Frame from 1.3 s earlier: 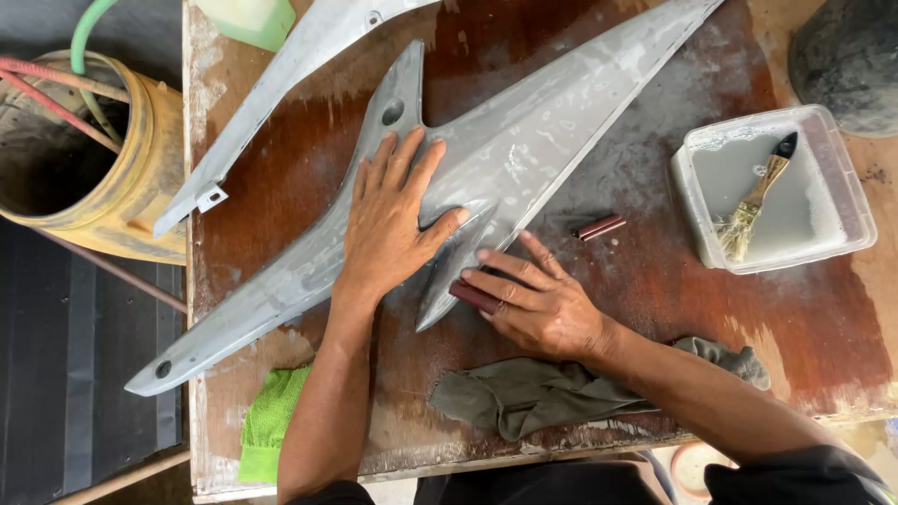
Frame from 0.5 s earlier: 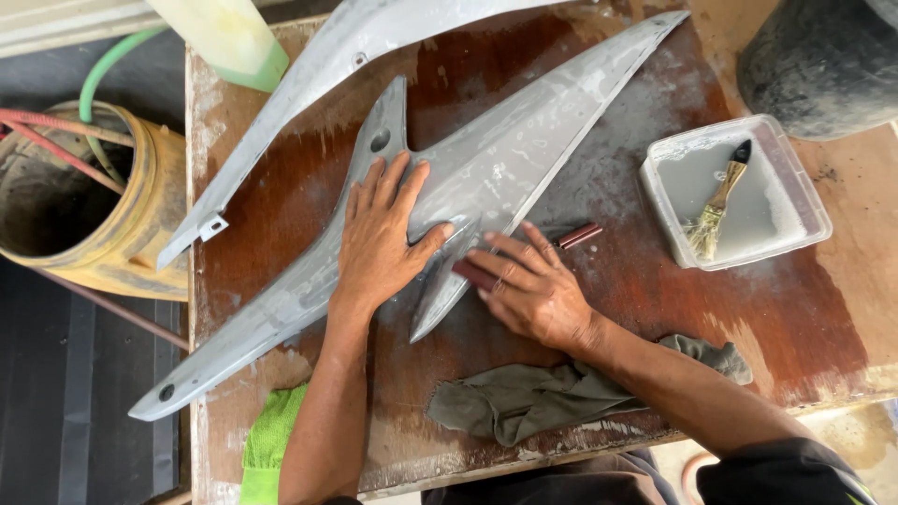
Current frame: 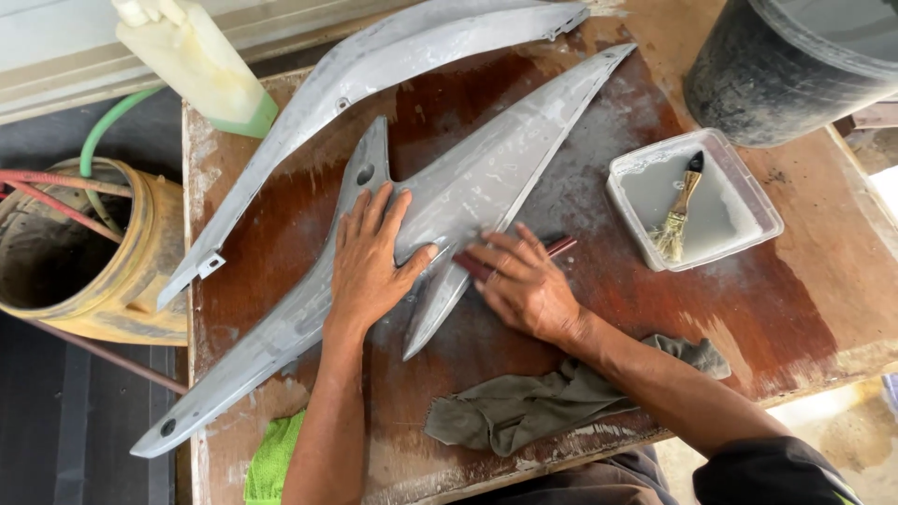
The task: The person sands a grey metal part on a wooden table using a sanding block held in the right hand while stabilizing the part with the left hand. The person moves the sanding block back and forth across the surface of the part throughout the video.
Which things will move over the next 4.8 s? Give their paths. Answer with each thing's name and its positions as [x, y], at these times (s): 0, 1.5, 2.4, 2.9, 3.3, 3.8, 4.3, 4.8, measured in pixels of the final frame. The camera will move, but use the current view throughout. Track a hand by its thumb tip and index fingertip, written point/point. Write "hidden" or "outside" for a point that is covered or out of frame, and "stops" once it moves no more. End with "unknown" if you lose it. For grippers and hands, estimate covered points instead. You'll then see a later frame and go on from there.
maroon rolled sandpaper: [473, 265] [490, 228] [476, 245] [478, 241] [478, 243] [469, 266] [482, 242] [481, 240]
right hand: [474, 280]/[474, 271] [492, 251]/[487, 236] [481, 262]/[471, 247] [484, 260]/[471, 243] [483, 260]/[470, 243] [473, 281]/[460, 268] [485, 257]/[473, 242] [484, 256]/[473, 241]

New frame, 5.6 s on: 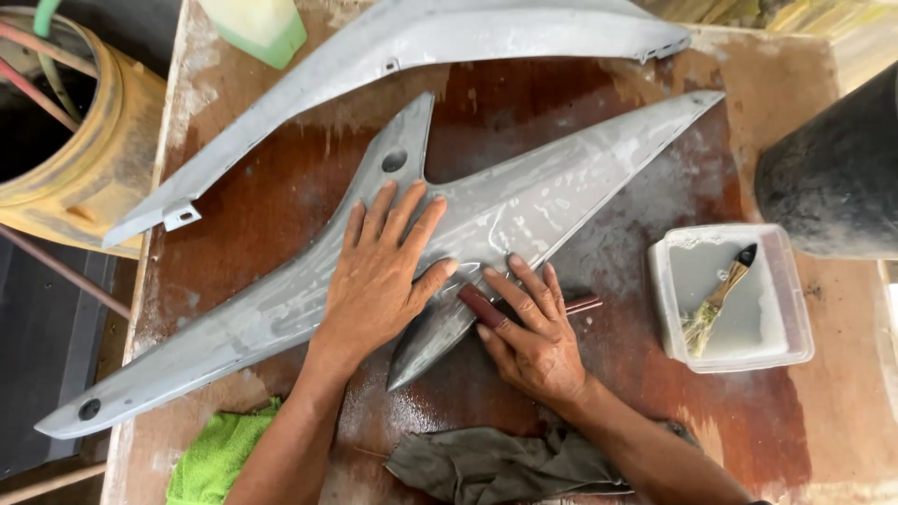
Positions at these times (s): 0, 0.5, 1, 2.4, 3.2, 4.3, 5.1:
maroon rolled sandpaper: [480, 304] [491, 300] [472, 330] [481, 321] [470, 345] [462, 348] [445, 363]
right hand: [477, 325]/[467, 296] [490, 320]/[479, 293] [474, 344]/[460, 322] [482, 336]/[471, 318] [470, 357]/[457, 336] [462, 362]/[457, 349] [448, 378]/[449, 378]

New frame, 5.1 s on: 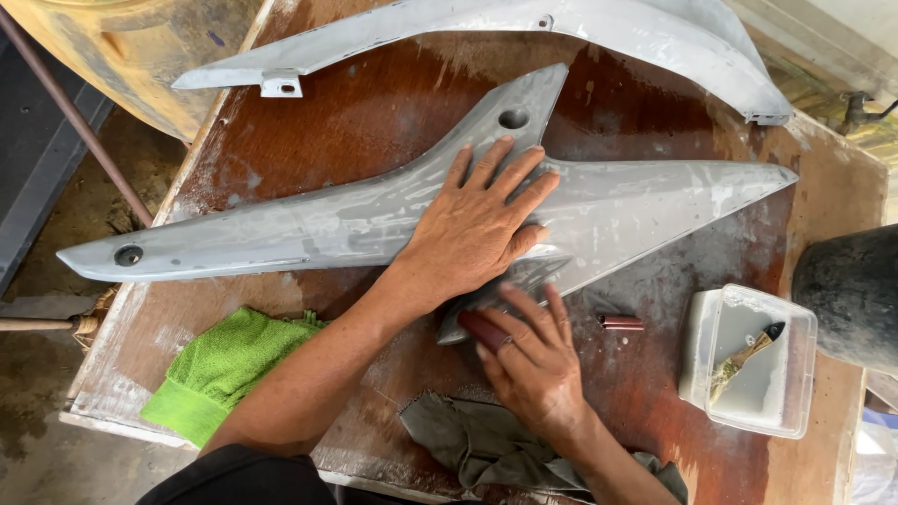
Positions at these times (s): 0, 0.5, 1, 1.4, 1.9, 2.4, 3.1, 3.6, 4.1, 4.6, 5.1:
maroon rolled sandpaper: [484, 330] [502, 313] [480, 326] [521, 298] [559, 280] [545, 285] [581, 275] [566, 275] [550, 274] [531, 281] [540, 279]
right hand: [482, 344]/[484, 344] [498, 323]/[489, 307] [478, 336]/[474, 329] [521, 309]/[524, 314] [557, 294]/[554, 297] [541, 299]/[539, 304] [574, 287]/[572, 293] [557, 287]/[558, 299] [547, 291]/[544, 288] [529, 295]/[526, 287] [537, 290]/[544, 311]

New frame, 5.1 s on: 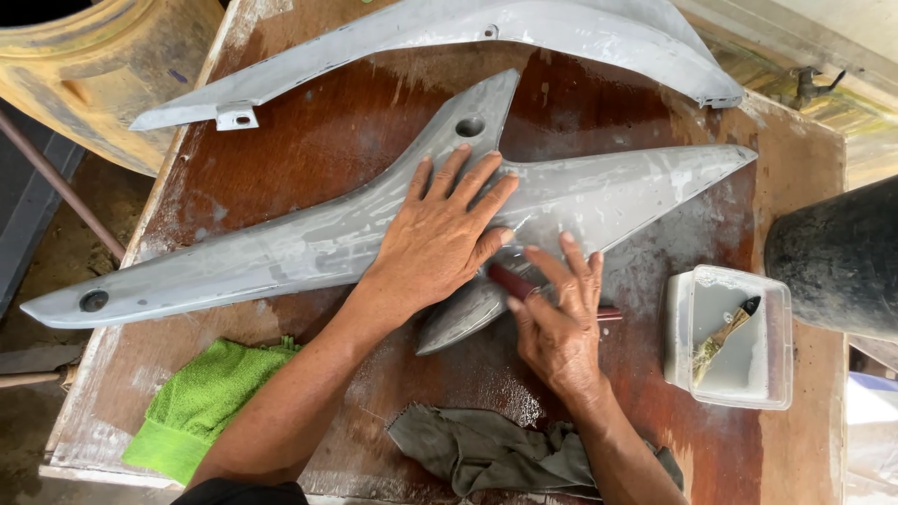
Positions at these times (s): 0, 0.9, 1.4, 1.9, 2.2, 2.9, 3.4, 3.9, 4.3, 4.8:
maroon rolled sandpaper: [511, 282] [533, 278] [510, 296] [512, 294] [493, 310] [474, 327] [494, 313] [481, 325] [477, 332] [456, 350]
right hand: [509, 293]/[518, 313] [529, 293]/[528, 301] [505, 305]/[496, 295] [507, 306]/[501, 302] [492, 324]/[502, 346] [476, 343]/[473, 347] [490, 324]/[486, 321] [480, 334]/[474, 332] [473, 340]/[470, 342] [457, 361]/[451, 359]

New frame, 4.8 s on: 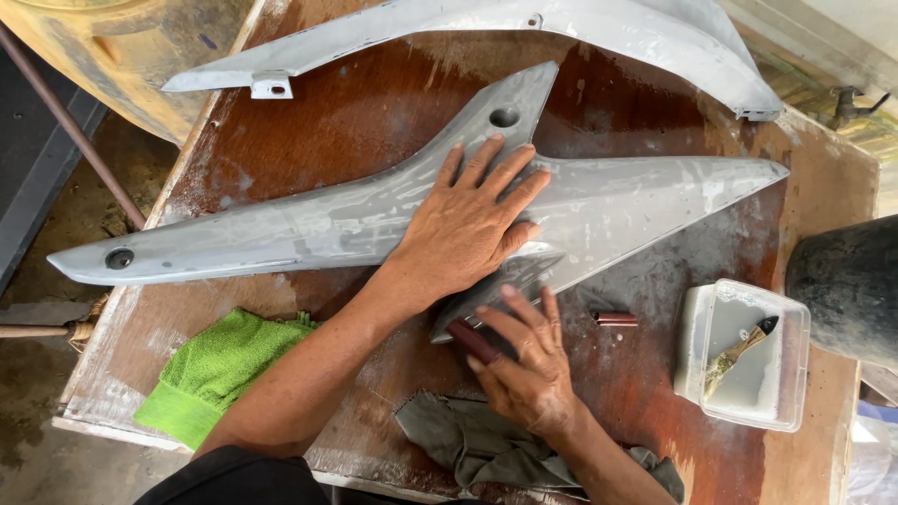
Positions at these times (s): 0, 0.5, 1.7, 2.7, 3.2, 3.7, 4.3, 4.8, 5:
maroon rolled sandpaper: [473, 341] [506, 316] [556, 284] [514, 299] [534, 286] [505, 305] [519, 294] [519, 292] [495, 306]
right hand: [473, 352]/[467, 349] [506, 322]/[499, 328] [550, 296]/[547, 306] [514, 306]/[513, 314] [529, 300]/[528, 301] [506, 320]/[504, 325] [516, 308]/[514, 293] [520, 307]/[515, 294] [499, 320]/[497, 318]

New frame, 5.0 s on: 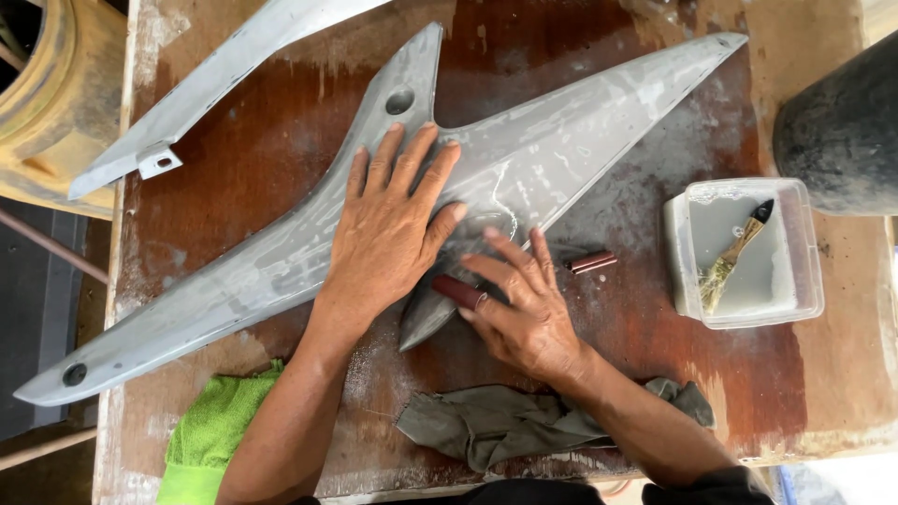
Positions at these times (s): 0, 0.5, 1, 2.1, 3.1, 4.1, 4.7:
maroon rolled sandpaper: [457, 292] [466, 273] [442, 308] [461, 304] [474, 292] [496, 256] [442, 319]
right hand: [466, 304]/[462, 303] [472, 289]/[470, 283] [452, 320]/[438, 314] [462, 322]/[449, 299] [481, 312]/[470, 282] [501, 278]/[494, 260] [455, 334]/[433, 316]

